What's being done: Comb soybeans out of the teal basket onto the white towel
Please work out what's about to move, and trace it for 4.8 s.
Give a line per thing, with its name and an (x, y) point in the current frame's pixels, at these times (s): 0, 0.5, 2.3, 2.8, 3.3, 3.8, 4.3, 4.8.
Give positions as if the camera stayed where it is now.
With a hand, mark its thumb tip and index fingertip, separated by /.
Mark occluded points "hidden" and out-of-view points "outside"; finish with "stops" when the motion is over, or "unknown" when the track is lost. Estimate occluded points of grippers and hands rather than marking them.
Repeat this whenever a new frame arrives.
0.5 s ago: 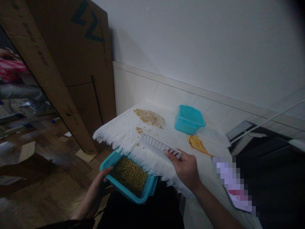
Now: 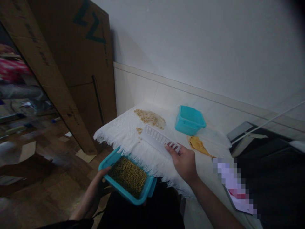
white slotted plastic comb: (161, 141) (153, 141) (155, 141) (145, 153) (154, 137) (149, 136) (147, 137) (153, 135)
teal basket with soybeans: hidden (122, 175) (120, 172) (119, 171) (118, 171) (117, 169) stops
right hand: (165, 144)/(165, 150) (158, 144)/(159, 151) (160, 145)/(160, 150) (153, 152)/(150, 155) (158, 140)/(158, 145) (153, 138)/(153, 144) (152, 141)/(151, 145) (157, 137)/(158, 144)

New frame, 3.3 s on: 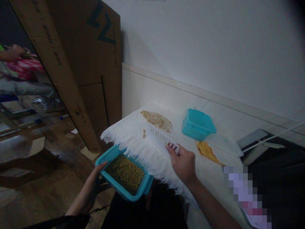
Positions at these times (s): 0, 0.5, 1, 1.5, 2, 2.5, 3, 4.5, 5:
white slotted plastic comb: (162, 140) (157, 139) (156, 140) (161, 138) (154, 137) (148, 140) (157, 128) (153, 139) (154, 136)
teal basket with soybeans: (124, 173) (123, 170) (123, 168) (124, 169) (123, 166) (123, 166) (123, 165) (119, 165) (119, 164)
left hand: (107, 158)/(110, 163) (107, 155)/(111, 159) (108, 153)/(112, 158) (109, 154)/(112, 159) (107, 151)/(111, 154) (107, 151)/(111, 153) (107, 151)/(111, 154) (104, 150)/(109, 154) (104, 150)/(108, 154)
right hand: (167, 144)/(166, 149) (162, 142)/(161, 148) (161, 145)/(159, 148) (166, 141)/(166, 148) (160, 140)/(158, 144) (155, 145)/(151, 148) (161, 133)/(161, 138) (158, 145)/(157, 152) (157, 142)/(157, 148)

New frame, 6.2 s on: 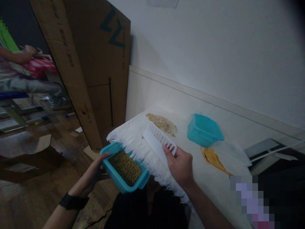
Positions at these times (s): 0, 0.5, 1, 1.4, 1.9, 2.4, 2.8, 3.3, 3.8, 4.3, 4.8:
white slotted plastic comb: (160, 141) (160, 142) (156, 144) (155, 140) (173, 133) (170, 130) (169, 131) (170, 133) (167, 135) (163, 137) (158, 148)
teal basket with soybeans: (125, 167) (125, 167) (124, 165) (124, 166) (127, 172) (135, 183) (135, 185) (135, 184) (134, 183) stops
left hand: (110, 152)/(114, 154) (110, 150)/(113, 156) (111, 149)/(114, 155) (111, 149)/(114, 154) (113, 154)/(116, 159) (123, 164)/(125, 163) (124, 161)/(125, 161) (122, 164)/(124, 168) (121, 165)/(123, 165) (121, 164)/(122, 164) unknown
right hand: (165, 146)/(165, 153) (164, 148)/(164, 155) (160, 151)/(159, 156) (161, 145)/(158, 150) (180, 135)/(179, 141) (173, 129)/(176, 134) (172, 131)/(173, 134) (174, 133)/(176, 136) (171, 136)/(172, 138) (166, 139)/(167, 141) (164, 152)/(162, 157)

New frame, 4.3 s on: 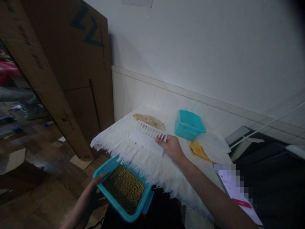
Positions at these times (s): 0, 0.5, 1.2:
white slotted plastic comb: (149, 137) (143, 149) (155, 137)
right hand: (151, 138)/(154, 140) (150, 153)/(149, 157) (159, 140)/(158, 145)

